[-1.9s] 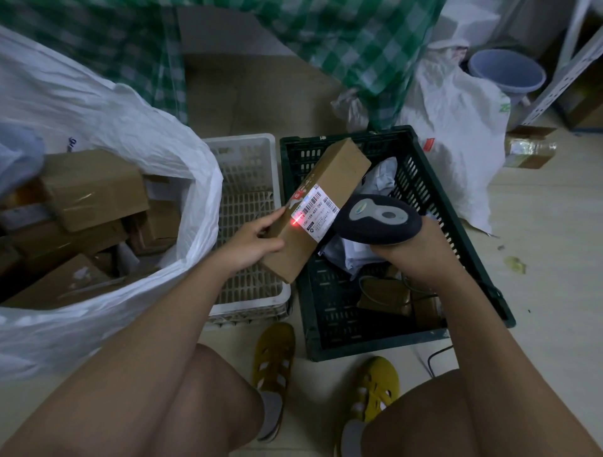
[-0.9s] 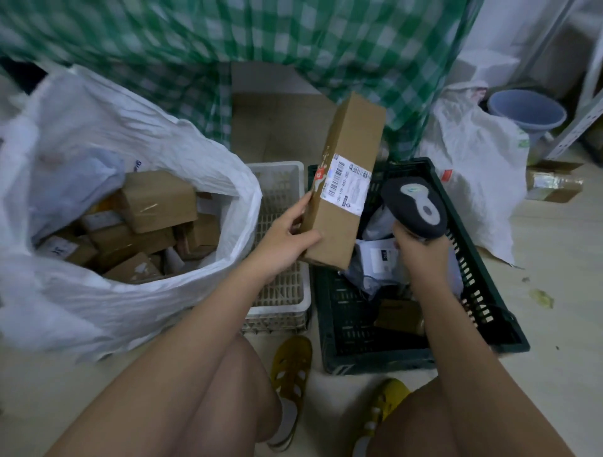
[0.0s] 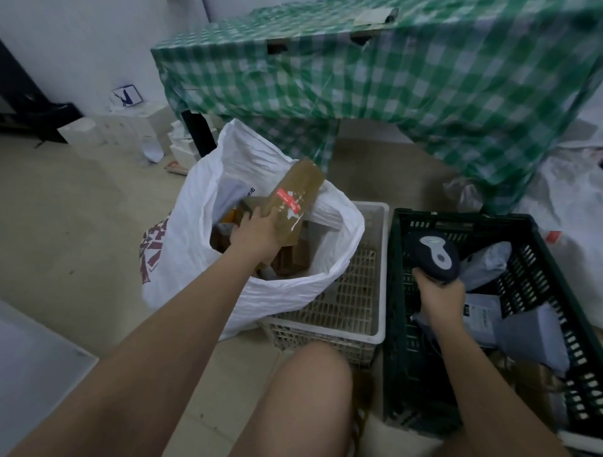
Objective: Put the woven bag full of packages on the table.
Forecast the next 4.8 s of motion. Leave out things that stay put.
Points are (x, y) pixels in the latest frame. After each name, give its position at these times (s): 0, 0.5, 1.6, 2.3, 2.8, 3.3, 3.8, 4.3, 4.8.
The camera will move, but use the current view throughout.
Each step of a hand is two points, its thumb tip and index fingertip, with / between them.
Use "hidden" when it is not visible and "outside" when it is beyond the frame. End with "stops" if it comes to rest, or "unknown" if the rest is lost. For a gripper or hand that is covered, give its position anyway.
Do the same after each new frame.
handheld barcode scanner: (434, 258) (445, 262) (389, 208) (307, 122) (280, 6) (307, 151) (353, 153) (315, 144) (290, 2)
white woven bag of packages: (245, 236) (245, 236) (247, 237) (227, 244) (205, 213) (238, 253) (266, 263) (271, 265) (248, 214)
long cardboard box with red sticker: (291, 203) (325, 233) (306, 214) (237, 218) stops
left hand: (272, 244)/(277, 206) (314, 250)/(306, 219) (291, 250)/(283, 207) (191, 182)/(155, 152) (24, 83)/(44, 88) (118, 196)/(124, 178) (192, 181)/(188, 169) (198, 157)/(197, 154) (119, 83)/(121, 90)
right hand: (416, 271)/(421, 273) (426, 273)/(430, 281) (359, 223)/(385, 218) (278, 156)/(306, 135) (254, 50)/(277, 30) (281, 181)/(303, 167) (331, 162)/(343, 163) (305, 166)/(316, 159) (280, 42)/(286, 28)

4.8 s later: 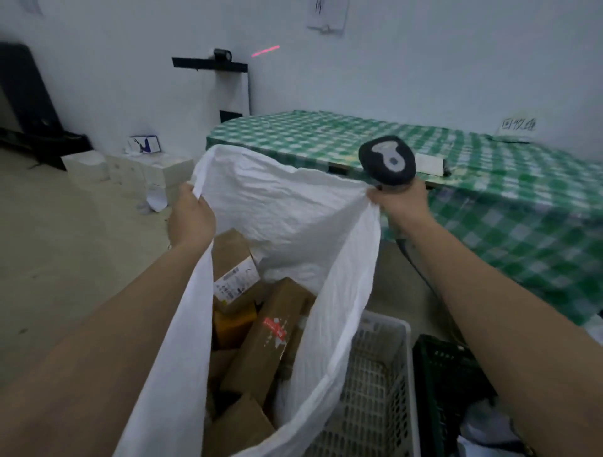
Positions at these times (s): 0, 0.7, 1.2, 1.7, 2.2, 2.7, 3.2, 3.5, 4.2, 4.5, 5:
handheld barcode scanner: (388, 164) (444, 265) (584, 369) outside outside outside outside (566, 453) outside outside outside
white woven bag of packages: (264, 311) (266, 347) (292, 373) stops
small cardboard box marked 1-3: hidden hidden hidden outside outside outside outside (500, 453) outside (471, 450) (477, 440)
left hand: (196, 193)/(192, 196) (214, 261)/(197, 237) (400, 296)/(401, 262) outside outside outside outside (480, 442)/(461, 423) (448, 433)/(453, 424) (444, 422)/(433, 414) (483, 442)/(439, 413)
right hand: (370, 192)/(377, 180) (423, 279)/(429, 266) (566, 384)/(567, 365) outside outside outside outside outside/(559, 455) outside outside outside

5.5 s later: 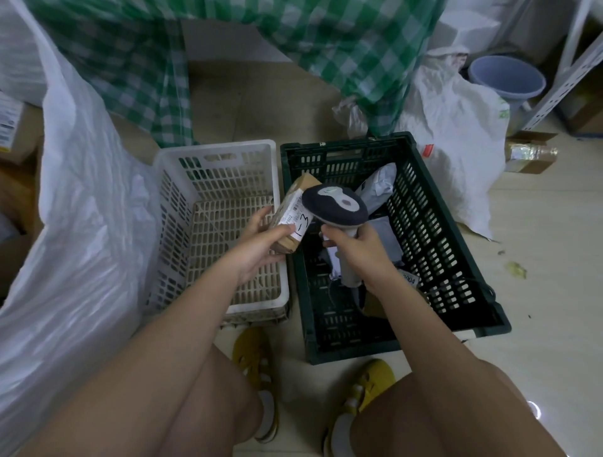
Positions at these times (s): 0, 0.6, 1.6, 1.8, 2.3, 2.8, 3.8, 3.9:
handheld barcode scanner: (337, 217) (341, 245) (352, 223) (373, 190) outside (180, 105) (408, 187) (406, 185)
small cardboard box marked 1-3: (294, 214) (290, 223) (292, 212) (283, 180) outside (21, 258) stops
left hand: (297, 229)/(275, 207) (282, 239)/(270, 225) (285, 229)/(270, 216) (271, 202)/(249, 183) outside outside (365, 201)/(363, 192) (375, 198)/(374, 189)
right hand: (321, 225)/(326, 216) (334, 263)/(329, 238) (347, 237)/(348, 226) (361, 206)/(368, 192) (43, 18)/(104, 5) (157, 126)/(190, 114) (400, 192)/(399, 195) (397, 190)/(397, 192)

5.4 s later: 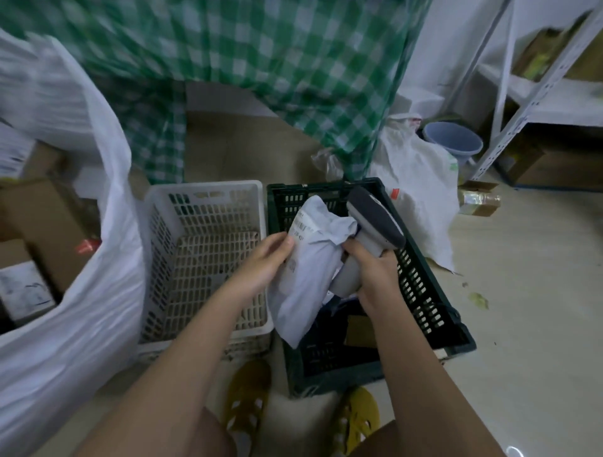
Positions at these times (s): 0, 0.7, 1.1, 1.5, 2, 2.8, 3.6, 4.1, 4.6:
handheld barcode scanner: (370, 233) (366, 227) (341, 252) (317, 266) (320, 266) (338, 226) (315, 201) (401, 260) (416, 275)
long pale gray plastic mailer: (306, 269) (309, 287) (272, 270) (272, 264) (272, 263) (245, 191) (55, 253) stops
left hand: (297, 233)/(293, 228) (295, 270)/(291, 252) (268, 258)/(250, 248) (274, 253)/(252, 244) (274, 254)/(253, 244) (220, 190)/(181, 172) (109, 136)/(104, 94) (349, 274)/(345, 262) (376, 304)/(376, 302)
right hand: (341, 239)/(357, 226) (339, 236)/(352, 229) (335, 256)/(331, 250) (313, 281)/(306, 276) (318, 279)/(310, 272) (330, 235)/(326, 227) (305, 209)/(307, 202) (395, 260)/(393, 259) (409, 283)/(409, 272)

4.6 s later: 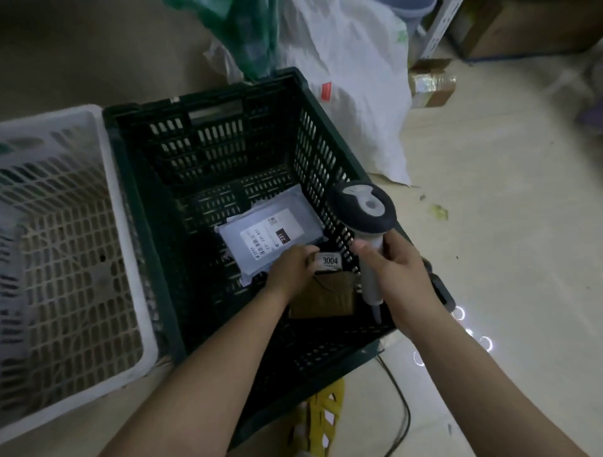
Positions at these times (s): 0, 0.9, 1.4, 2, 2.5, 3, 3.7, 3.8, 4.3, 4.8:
handheld barcode scanner: (366, 224) (356, 223) (231, 219) (213, 201) (168, 210) (214, 199) (179, 272) (168, 297) (146, 341) (133, 242)
flat cardboard box marked 3004: (326, 262) (303, 220) (114, 276) (63, 236) (29, 254) (99, 252) (66, 253) (63, 248) (77, 242) outside
left hand: (319, 261)/(319, 255) (303, 234)/(291, 204) (137, 323)/(112, 235) (39, 257)/outside (37, 252)/outside outside/(34, 256) (8, 288)/(0, 257) (3, 285)/outside (12, 280)/outside outside
right hand: (355, 240)/(353, 220) (345, 230)/(342, 217) (159, 244)/(216, 210) (144, 241)/(188, 209) (99, 270)/(160, 215) (138, 247)/(200, 186) (152, 296)/(169, 264) (146, 321)/(154, 293) (149, 360)/(131, 341) (100, 289)/(125, 237)

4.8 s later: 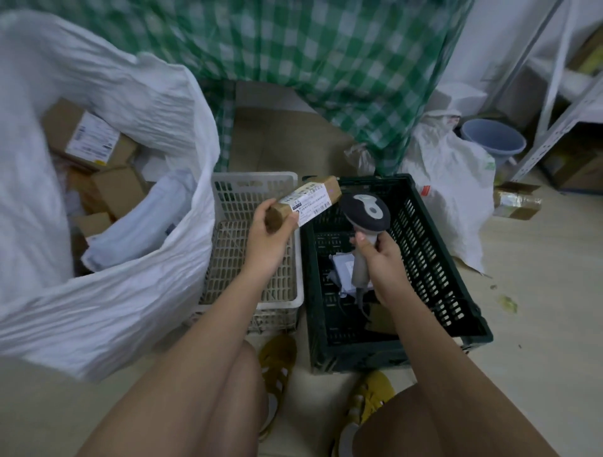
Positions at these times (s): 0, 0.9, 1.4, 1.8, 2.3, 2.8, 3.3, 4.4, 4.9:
handheld barcode scanner: (366, 224) (304, 174) (437, 253) (426, 263) (420, 266) (428, 232) (386, 240) (360, 258) (359, 242)
flat cardboard box marked 3004: (303, 204) (211, 197) (150, 193) stops
brown taped cardboard box: (381, 319) (381, 319) (381, 319) (392, 315) (396, 325) (371, 269) (330, 245) (308, 262) (313, 263)
left hand: (293, 211)/(280, 197) (145, 132)/(140, 113) (375, 230)/(373, 222) (387, 311)/(386, 295) (385, 338)/(389, 305) (373, 266)/(362, 238) (323, 261)/(304, 214) (300, 261)/(280, 241) (294, 272)/(280, 254)
right hand: (357, 233)/(358, 224) (292, 181)/(300, 173) (428, 256)/(431, 252) (419, 267)/(420, 260) (413, 270)/(412, 265) (418, 235)/(424, 227) (370, 234)/(382, 235) (343, 257)/(355, 259) (346, 248)/(354, 244)

